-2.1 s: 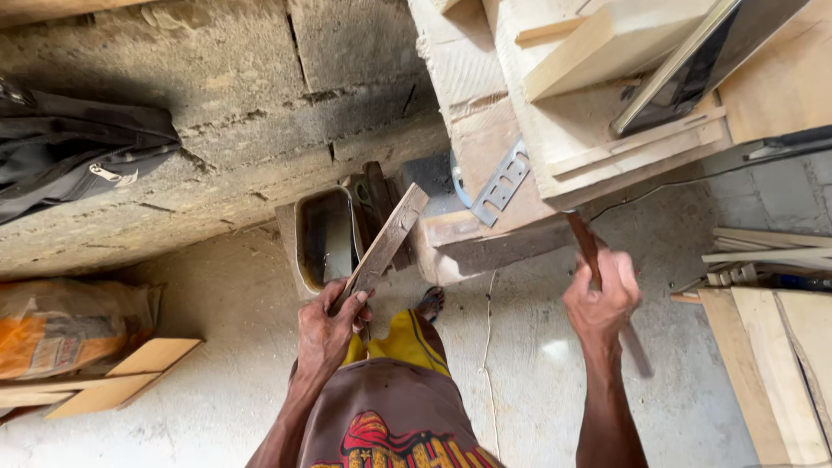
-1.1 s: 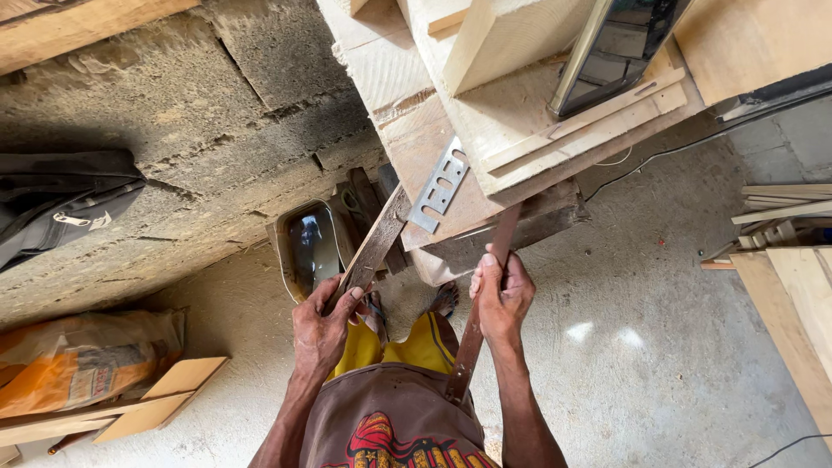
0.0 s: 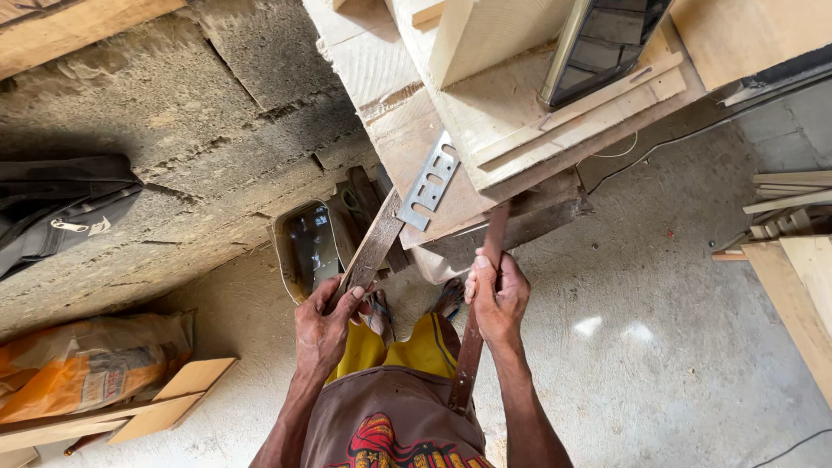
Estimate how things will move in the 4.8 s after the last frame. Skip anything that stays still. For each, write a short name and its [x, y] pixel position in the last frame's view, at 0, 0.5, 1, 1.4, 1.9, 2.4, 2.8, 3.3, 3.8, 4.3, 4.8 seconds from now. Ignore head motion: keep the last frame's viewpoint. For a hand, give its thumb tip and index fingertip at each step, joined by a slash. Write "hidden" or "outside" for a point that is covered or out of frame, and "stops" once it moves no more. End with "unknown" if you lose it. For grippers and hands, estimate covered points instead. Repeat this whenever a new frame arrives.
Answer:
claw hammer with brown wooden handle: [484, 292] [476, 294] [477, 289] [472, 294] [480, 285] [468, 289] [488, 282] [509, 316] [532, 332] [509, 388] [542, 371]
flat brown wooden strip: [373, 250] [374, 252] [376, 250] [378, 251] [377, 251] [377, 251] [369, 249] [383, 216] [417, 241] hidden hidden
left hand: [358, 290]/[363, 281] [361, 293]/[365, 283] [363, 291]/[368, 283] [362, 291]/[366, 283] [362, 292]/[366, 283] [359, 294]/[362, 283] [352, 297]/[352, 282] [372, 242]/[372, 231] [379, 278]/[381, 271] [393, 193]/[400, 169] [409, 162]/[405, 129]
right hand: [480, 258]/[474, 255] [475, 257]/[470, 255] [475, 255]/[468, 255] [471, 256]/[465, 257] [476, 259]/[472, 258] [466, 261]/[463, 263] [482, 266]/[483, 264] [482, 293]/[493, 284] [510, 305]/[520, 295] [491, 360]/[502, 353] [521, 347]/[530, 341]

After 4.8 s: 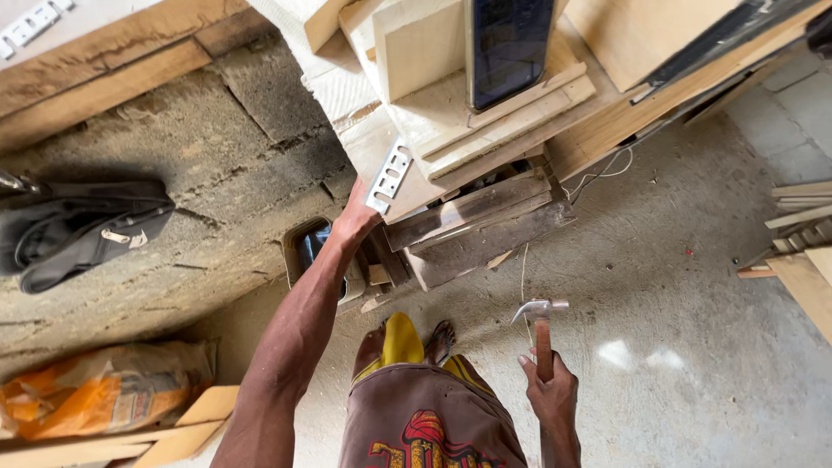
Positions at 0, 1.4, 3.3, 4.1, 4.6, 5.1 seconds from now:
claw hammer with brown wooden handle: [546, 383] [494, 402] outside hidden hidden [540, 297]
flat brown wooden strip: hidden [460, 164] [436, 210] [451, 211] [428, 219] [428, 219]
left hand: [402, 183]/[398, 156] [442, 173]/[441, 168] [400, 229]/[387, 211] [412, 245]/[398, 214] [447, 268]/[456, 232] unknown
right hand: [523, 360]/[533, 354] [462, 377]/[474, 373] outside [420, 310]/[417, 287] unknown

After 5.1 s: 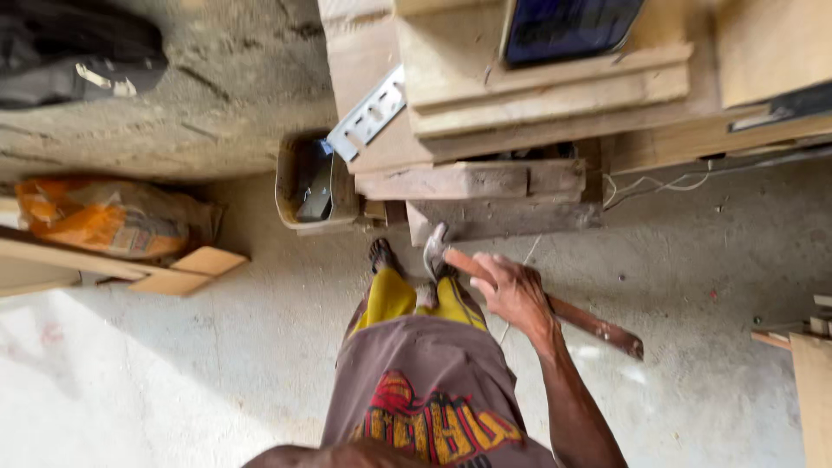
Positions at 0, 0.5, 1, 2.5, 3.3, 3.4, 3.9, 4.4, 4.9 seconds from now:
claw hammer with brown wooden handle: [533, 296] [535, 238] [523, 232] stops
slotted metal planer blade: [369, 114] [369, 114] [369, 114] [363, 232] [485, 253] [502, 245] [501, 165] hidden hidden
right hand: [477, 283]/[480, 257] [475, 242]/[471, 224] [466, 231]/[454, 215] [457, 240]/[456, 213] [506, 257]/[503, 250] [519, 249]/[516, 242] [533, 162]/[529, 154] [513, 179]/[520, 170] [508, 198]/[518, 165]

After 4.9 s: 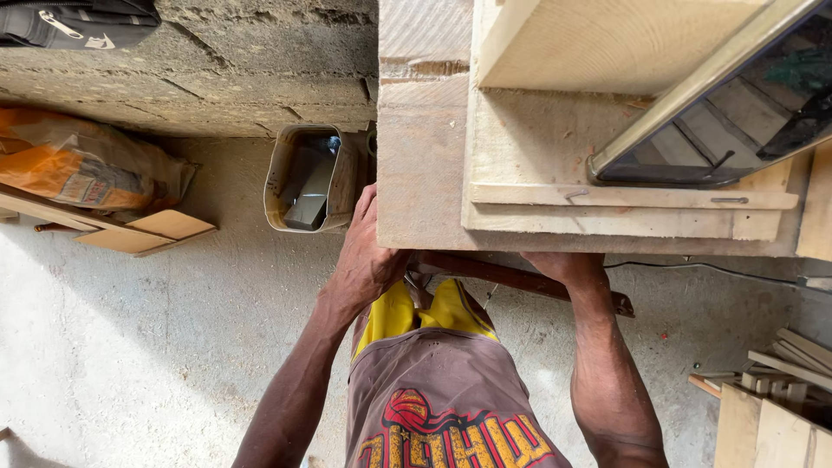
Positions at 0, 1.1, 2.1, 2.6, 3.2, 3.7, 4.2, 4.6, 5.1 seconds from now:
left hand: [411, 243]/[428, 222] [413, 245]/[428, 220] [420, 226]/[428, 203] [424, 244]/[434, 225] [407, 253]/[427, 229] [408, 253]/[429, 228] [418, 248]/[434, 227] [419, 249]/[441, 221] [420, 252]/[441, 224]
right hand: [512, 235]/[529, 205] [512, 231]/[521, 206] [527, 194]/[526, 174] [540, 223]/[555, 202] [515, 268]/[539, 250] [518, 260]/[537, 246] [554, 235]/[557, 233] [553, 234]/[563, 214] [537, 271]/[553, 252]

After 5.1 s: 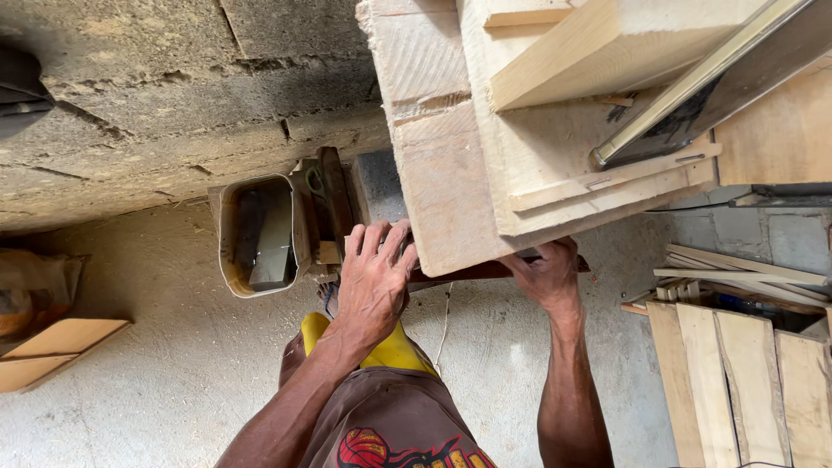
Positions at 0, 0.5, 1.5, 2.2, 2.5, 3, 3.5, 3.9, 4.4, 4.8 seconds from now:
flat brown wooden strip: hidden hidden [393, 258] [407, 248] [405, 256] [400, 260] [395, 265] [313, 296] [307, 285] [276, 286]
left hand: [400, 273]/[414, 240] [398, 279]/[408, 245] [410, 285]/[425, 250] [413, 274]/[433, 241] [410, 281]/[427, 251] [398, 289]/[421, 263] [356, 307]/[368, 277] [314, 331]/[324, 312] [312, 328]/[312, 300] [270, 330]/[279, 313]
right hand: [499, 257]/[507, 237] [492, 252]/[500, 242] [475, 250]/[484, 227] [479, 217]/[471, 201] [477, 221]/[472, 206] [472, 227]/[469, 213] [465, 214]/[463, 197] [453, 194]/[454, 185] [466, 184]/[466, 179] [499, 197]/[495, 191]

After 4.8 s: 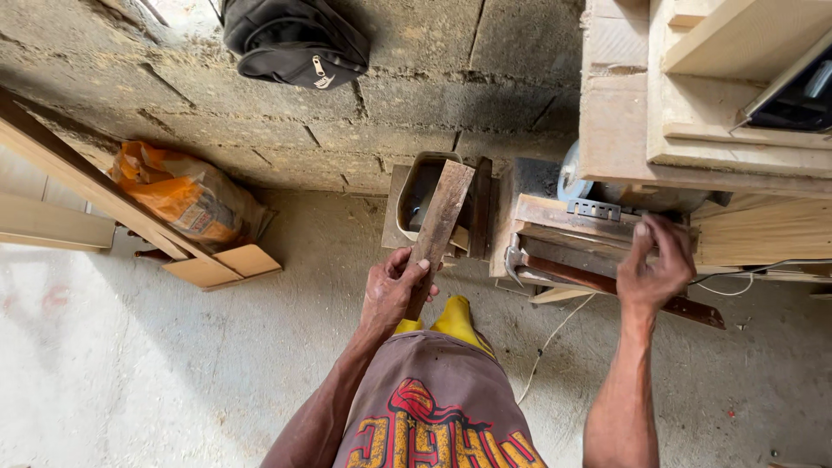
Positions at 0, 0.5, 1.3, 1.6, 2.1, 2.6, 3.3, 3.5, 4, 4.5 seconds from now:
claw hammer with brown wooden handle: [608, 286] [615, 285] [591, 336] [652, 313] [664, 293] [662, 293] [626, 336] [625, 344] [616, 298] [616, 298]
flat brown wooden strip: [437, 234] [445, 211] [559, 131] [571, 137] [584, 137] [588, 138] [494, 183] [486, 235] [575, 246] [569, 244]
left hand: [423, 262]/[429, 258] [437, 243]/[444, 227] [562, 200]/[554, 162] [573, 193]/[566, 154] [585, 193]/[582, 151] [588, 194]/[588, 156] [470, 232]/[480, 214] [458, 268]/[465, 251] [525, 262]/[542, 248] [522, 257]/[540, 242]
right hand: [644, 222]/[642, 215] [569, 283]/[584, 265] [583, 321]/[574, 317] [628, 298]/[653, 264] [626, 276]/[659, 229] [632, 278]/[678, 237] [601, 325]/[612, 299] [570, 323]/[584, 302] [553, 290]/[559, 275] [557, 293]/[564, 272]

